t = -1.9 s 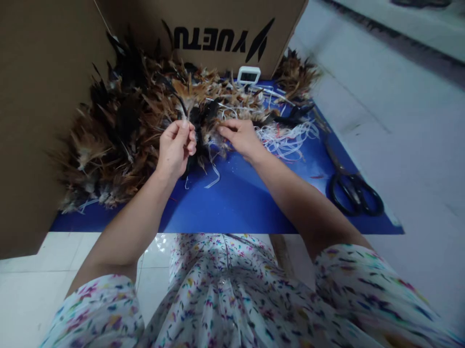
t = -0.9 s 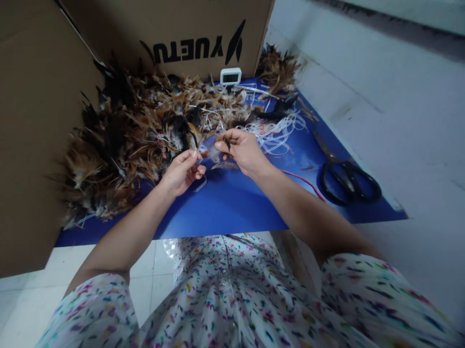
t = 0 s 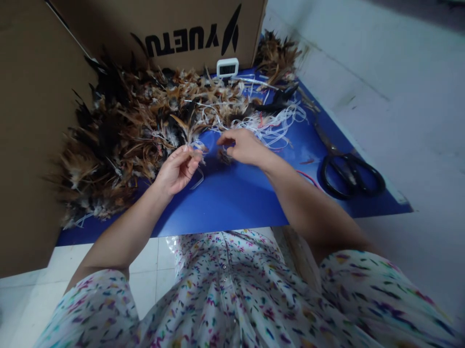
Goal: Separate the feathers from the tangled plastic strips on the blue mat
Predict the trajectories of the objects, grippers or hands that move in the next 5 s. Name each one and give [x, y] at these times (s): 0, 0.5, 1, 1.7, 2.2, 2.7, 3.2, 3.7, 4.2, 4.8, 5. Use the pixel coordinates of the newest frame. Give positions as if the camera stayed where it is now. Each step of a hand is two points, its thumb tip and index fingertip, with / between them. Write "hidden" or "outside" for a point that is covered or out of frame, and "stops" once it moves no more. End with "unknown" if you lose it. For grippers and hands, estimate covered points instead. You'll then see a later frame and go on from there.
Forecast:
bunch of brown and black feathers: [190, 133] [189, 134] [189, 133] [193, 138] [200, 140] [205, 145] [210, 151] [199, 141] [188, 132] stops
small brown feather tuft: [224, 154] [207, 157] [206, 148] [211, 146] [214, 146] hidden hidden hidden hidden hidden hidden
left hand: [194, 149]/[189, 152] [192, 147]/[188, 150] [196, 145]/[191, 153] [199, 153]/[198, 161] [205, 156]/[198, 166] [207, 158]/[198, 167] [206, 163]/[199, 172] [202, 154]/[196, 162] [193, 147]/[189, 156] [197, 147]/[192, 157] [198, 148]/[193, 158]
right hand: [226, 152]/[218, 149] [199, 164]/[207, 168] [209, 152]/[209, 153] [207, 153]/[207, 155] [210, 155]/[215, 159] [211, 158]/[219, 161] [211, 160]/[215, 162] [209, 139]/[209, 140] [209, 162]/[208, 160] [205, 147]/[211, 144] [207, 148]/[207, 143]

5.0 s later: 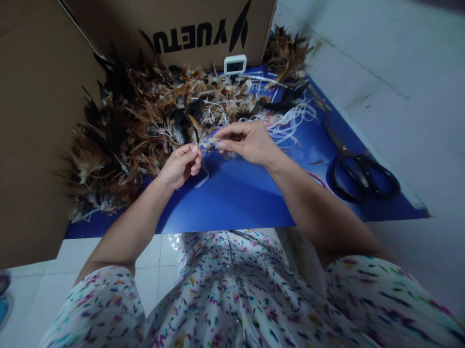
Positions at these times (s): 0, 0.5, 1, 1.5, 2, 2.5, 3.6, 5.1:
bunch of brown and black feathers: [197, 131] [206, 139] [209, 142] [209, 143] [208, 144] [209, 144] [191, 128] [200, 135]
left hand: [204, 146]/[199, 156] [210, 155]/[204, 163] [211, 160]/[205, 167] [212, 161]/[205, 168] [212, 161]/[206, 168] [213, 163]/[208, 168] [193, 138]/[190, 146] [207, 148]/[199, 157]
right hand: [213, 146]/[214, 140] [216, 141]/[210, 150] [215, 148]/[210, 153] [213, 154]/[210, 156] [212, 157]/[208, 158] [213, 155]/[208, 157] [216, 146]/[216, 147] [209, 142]/[214, 137]

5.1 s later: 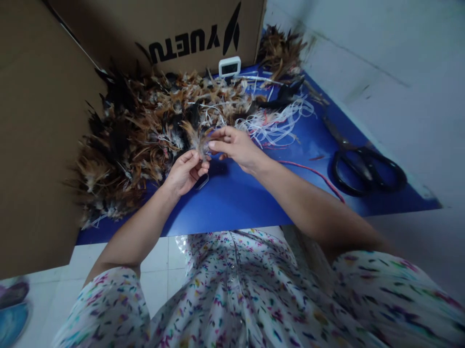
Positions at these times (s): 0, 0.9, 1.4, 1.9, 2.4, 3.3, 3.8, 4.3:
bunch of brown and black feathers: [198, 139] [205, 140] [208, 142] [209, 145] [210, 145] [205, 141] [194, 135] [168, 120]
left hand: [205, 151]/[198, 161] [207, 158]/[204, 163] [208, 160]/[207, 167] [209, 161]/[207, 168] [210, 161]/[209, 169] [205, 156]/[204, 161] [194, 149]/[194, 157] [170, 134]/[174, 145]
right hand: [206, 145]/[211, 140] [207, 140]/[214, 141] [205, 144]/[212, 144] [205, 149]/[211, 147] [205, 152]/[211, 150] [203, 154]/[209, 149] [204, 156]/[207, 149] [213, 147]/[208, 145]

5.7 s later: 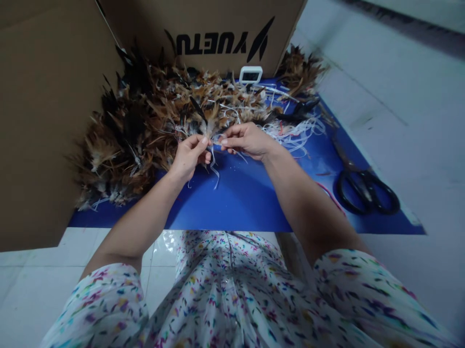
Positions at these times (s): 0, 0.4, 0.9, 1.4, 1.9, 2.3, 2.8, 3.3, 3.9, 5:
bunch of brown and black feathers: [207, 122] [211, 127] [188, 116] [203, 122] [209, 123] [208, 123] [209, 124] [207, 123] [186, 107] [188, 108]
white plastic strip: [216, 174] [216, 174] [209, 165] [209, 199] stops
left hand: [213, 135]/[208, 144] [216, 138]/[213, 148] [194, 129]/[194, 137] [208, 138]/[208, 144] [212, 140]/[210, 147] [213, 140]/[212, 148] [214, 142]/[212, 148] [213, 141]/[212, 147] [193, 122]/[191, 132] [197, 124]/[195, 133]
right hand: [217, 145]/[220, 141] [216, 146]/[220, 143] [222, 162]/[218, 158] [212, 144]/[210, 140] [212, 131]/[215, 133] [210, 135]/[214, 136] [209, 137]/[214, 139] [208, 137]/[213, 139] [219, 139]/[214, 138] [210, 131]/[208, 136]

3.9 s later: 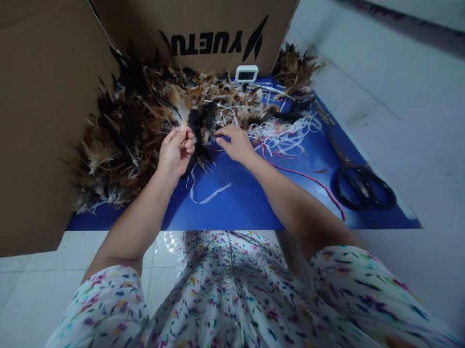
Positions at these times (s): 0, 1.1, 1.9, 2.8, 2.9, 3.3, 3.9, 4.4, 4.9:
bunch of brown and black feathers: [182, 108] [184, 109] [179, 107] [187, 112] [193, 116] [197, 118] [189, 114] [198, 119] [211, 131]
left hand: [190, 122]/[188, 132] [193, 125]/[192, 134] [188, 124]/[187, 132] [194, 130]/[193, 137] [196, 132]/[198, 140] [202, 132]/[201, 142] [194, 125]/[190, 136] [206, 133]/[200, 141] [215, 144]/[211, 151]
right hand: [216, 139]/[211, 138] [207, 132]/[205, 137] [224, 119]/[228, 120] [161, 166]/[160, 159] unknown

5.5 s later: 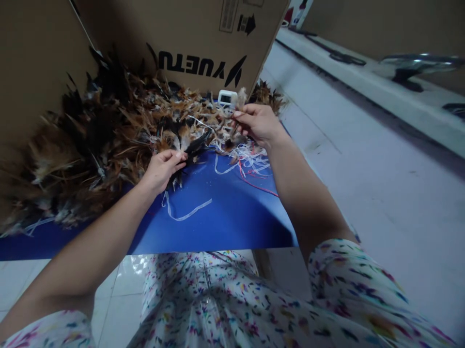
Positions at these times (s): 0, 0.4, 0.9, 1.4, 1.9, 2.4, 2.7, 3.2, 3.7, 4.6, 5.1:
bunch of brown and black feathers: [179, 138] [182, 137] [183, 136] [188, 138] [198, 148] [200, 151] [199, 150] [204, 154] [206, 156] stops
small brown feather tuft: [240, 100] [211, 171] [207, 174] [214, 173] [208, 178] [208, 182] [211, 180] [214, 178] hidden hidden hidden
left hand: [186, 154]/[181, 159] [186, 149]/[182, 159] [188, 150]/[183, 159] [192, 154]/[186, 162] [201, 164]/[195, 169] [204, 169]/[196, 173] [202, 167]/[196, 171] [206, 170]/[200, 175] [208, 176]/[204, 181] [208, 178]/[203, 184] [209, 179]/[204, 185]
right hand: [227, 112]/[233, 120] [226, 155]/[229, 157] [215, 184]/[214, 180] [220, 169]/[223, 173] [215, 183]/[218, 189] [213, 184]/[218, 190] [213, 172]/[212, 179] [205, 178]/[204, 179] [215, 167]/[213, 166] [212, 171]/[211, 173] [211, 174]/[211, 176]

